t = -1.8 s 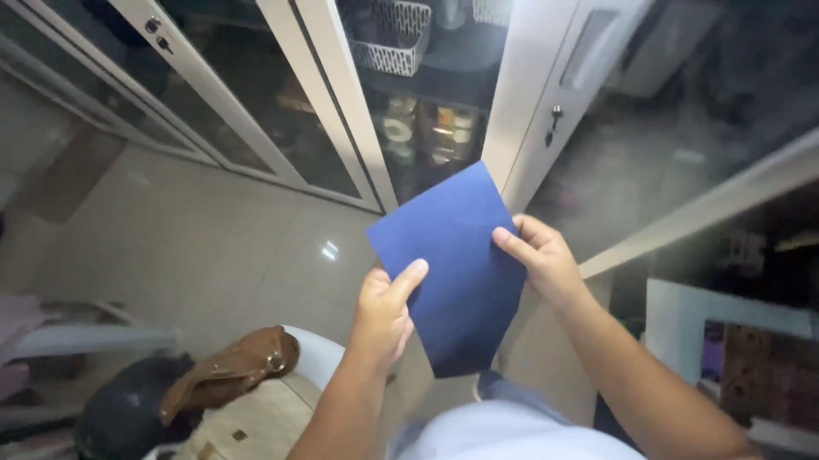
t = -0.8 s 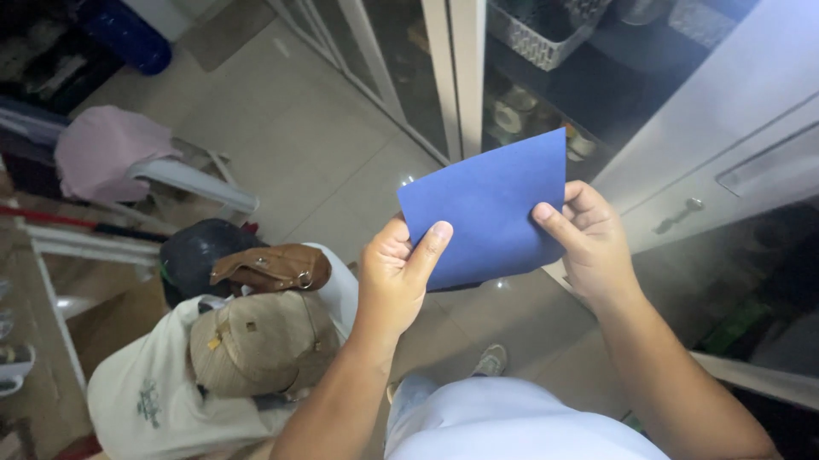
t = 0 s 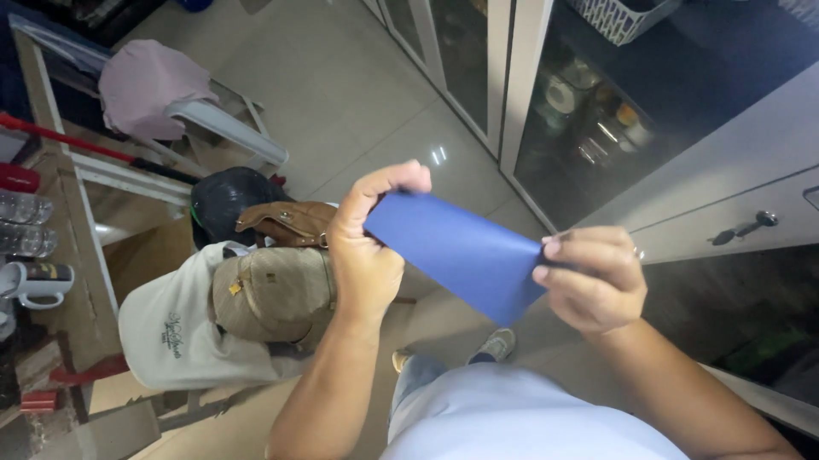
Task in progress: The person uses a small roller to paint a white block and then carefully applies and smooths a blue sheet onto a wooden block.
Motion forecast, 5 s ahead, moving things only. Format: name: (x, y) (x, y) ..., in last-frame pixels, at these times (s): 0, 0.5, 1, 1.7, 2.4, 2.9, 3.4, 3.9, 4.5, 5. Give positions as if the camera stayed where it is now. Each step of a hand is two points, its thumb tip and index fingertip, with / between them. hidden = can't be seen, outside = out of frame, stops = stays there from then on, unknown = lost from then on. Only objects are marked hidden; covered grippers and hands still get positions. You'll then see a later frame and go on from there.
blue sheet: (461, 256) (443, 238) (432, 259) (414, 289) (394, 292) (403, 294) (365, 264) (275, 347) outside outside
left hand: (421, 211)/(416, 167) (372, 201)/(410, 166) (419, 251)/(399, 189) (383, 276)/(367, 237) (367, 274)/(354, 242) (339, 291)/(383, 287) (319, 300)/(362, 312) (216, 398)/(249, 400) outside outside/(114, 459)
right hand: (541, 273)/(539, 275) (469, 314)/(468, 315) (470, 342)/(465, 291) (446, 243)/(451, 228) (436, 238)/(431, 234) (449, 265)/(455, 274) (443, 314)/(438, 309) (355, 362)/(359, 370) outside/(204, 454) outside

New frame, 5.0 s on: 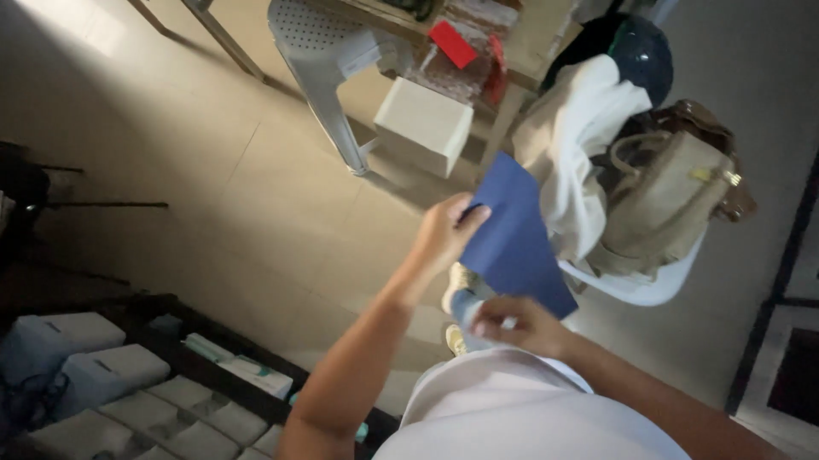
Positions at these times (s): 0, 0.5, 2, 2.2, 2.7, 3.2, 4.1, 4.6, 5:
blue sheet: (516, 238) (443, 214) (419, 211) (422, 212) (416, 213) (420, 214) (410, 209) stops
left hand: (489, 211)/(474, 217) (433, 224)/(434, 222) (357, 219)/(351, 210) (356, 219)/(350, 209) (362, 223)/(356, 212) (366, 225)/(358, 211) (377, 238)/(362, 228) (376, 237)/(361, 228) (382, 219)/(361, 213)
right hand: (471, 328)/(470, 328) (477, 243)/(445, 262) (474, 233)/(483, 236) (477, 237)/(485, 239) (460, 229)/(467, 230) (462, 228)/(472, 232) (443, 234)/(449, 242) (434, 228)/(444, 237) (444, 231)/(451, 242)

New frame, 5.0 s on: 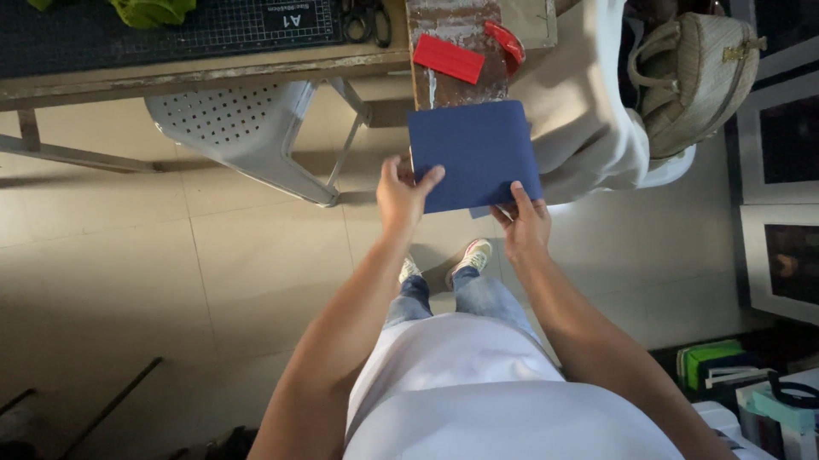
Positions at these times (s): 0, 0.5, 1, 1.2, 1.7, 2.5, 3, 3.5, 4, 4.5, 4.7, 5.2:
red plastic squeegee: (448, 59) (448, 59) (441, 44) (442, 55) (425, 131) (422, 155) (417, 123) (466, 161) (493, 189) (503, 178) (498, 112) (491, 115)
left hand: (442, 173)/(402, 162) (433, 124)/(407, 122) (416, 156)/(406, 155) (421, 167)/(414, 166) (405, 172)/(409, 161) (404, 186)/(403, 160) (403, 188)/(404, 166) (417, 180)/(410, 164) (434, 183)/(403, 159) (432, 180)/(404, 159) (430, 179)/(403, 160) (421, 171)/(402, 161)
right hand: (516, 182)/(520, 192) (550, 157)/(548, 170) (430, 60)/(445, 24) (443, 69)/(437, 37) (433, 136)/(416, 120) (423, 162)/(420, 150) (425, 127)/(416, 112) (479, 169)/(466, 154) (502, 192)/(493, 184) (510, 182)/(505, 176) (503, 112)/(500, 101) (498, 118)/(494, 103)

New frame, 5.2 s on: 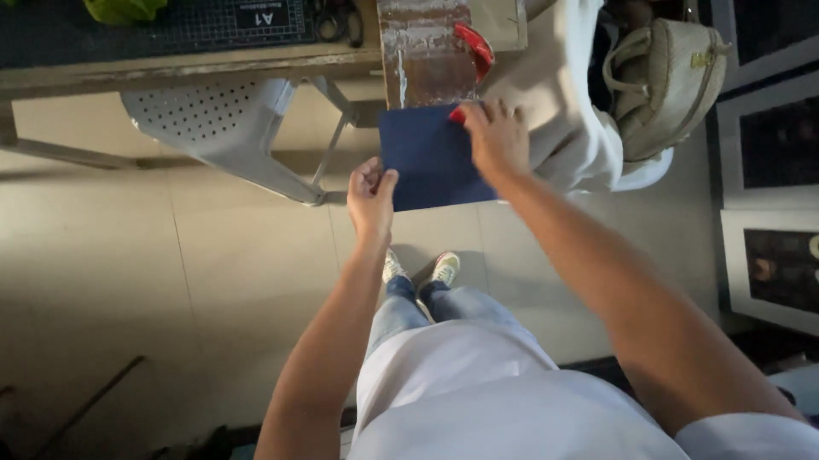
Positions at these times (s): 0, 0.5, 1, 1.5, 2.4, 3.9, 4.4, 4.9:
red plastic squeegee: (461, 116) (389, 161) (390, 189) (418, 183) (463, 170) (470, 162) (496, 160) (395, 179)
left hand: (393, 171)/(375, 160) (371, 167)/(376, 162) (365, 162)/(378, 159) (367, 154)/(379, 155) (374, 163)/(376, 165) (377, 164)/(375, 154) (399, 179)/(376, 154) (378, 196)/(372, 151)
right hand: (466, 118)/(462, 104) (408, 168)/(394, 155) (404, 201)/(390, 185) (429, 195)/(417, 175) (465, 196)/(472, 160) (474, 183)/(482, 164) (496, 173)/(508, 153) (407, 181)/(401, 172)

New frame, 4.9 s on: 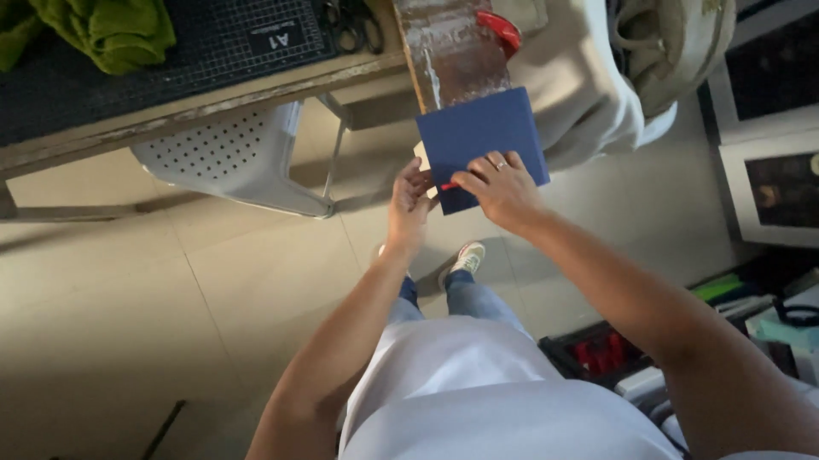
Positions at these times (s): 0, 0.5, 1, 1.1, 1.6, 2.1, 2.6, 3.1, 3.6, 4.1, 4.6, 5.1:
red plastic squeegee: (452, 185) (448, 187) (521, 117) (491, 113) (453, 128) (461, 162) (527, 151) (524, 162) (507, 104) (512, 116) (493, 105) (471, 116)
left hand: (428, 203)/(416, 159) (430, 202)/(422, 163) (432, 190)/(430, 168) (433, 190)/(430, 168) (426, 193)/(407, 165) (427, 187)/(410, 164) (429, 188)/(409, 165) (496, 168)/(498, 135) (507, 168)/(491, 125) (479, 165)/(460, 122) (450, 174)/(393, 159) (443, 175)/(404, 158)
right hand: (465, 184)/(456, 177) (463, 186)/(453, 179) (521, 128)/(535, 102) (490, 126)/(499, 109) (457, 142)/(467, 121) (461, 176)/(471, 153) (528, 174)/(541, 150) (522, 167)/(530, 149) (515, 108)/(508, 94) (524, 119)/(518, 106) (500, 105)/(496, 94) (481, 117)/(474, 107)

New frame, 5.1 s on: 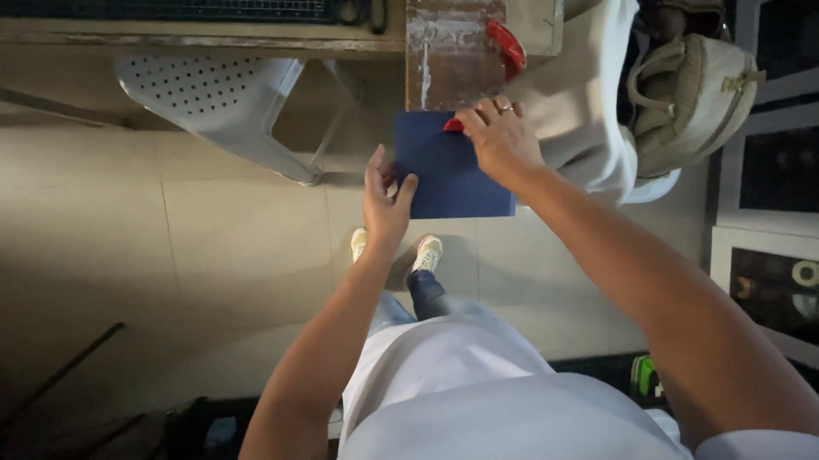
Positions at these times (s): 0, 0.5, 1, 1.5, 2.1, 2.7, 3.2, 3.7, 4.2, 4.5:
red plastic squeegee: (456, 125) (406, 128) (440, 128) (414, 128) (409, 127) (390, 183) (393, 208) (394, 128) (399, 109) (502, 164)
left hand: (411, 177)/(378, 148) (408, 175)/(381, 148) (400, 180)/(392, 153) (400, 173)/(401, 156) stops
right hand: (465, 130)/(461, 118) (416, 129)/(413, 118) (442, 140)/(453, 116) (416, 143)/(430, 110) (416, 135)/(410, 109) (413, 188)/(393, 172) (406, 207)/(395, 206) (399, 133)/(397, 125) (408, 117)/(403, 103) (500, 175)/(521, 160)

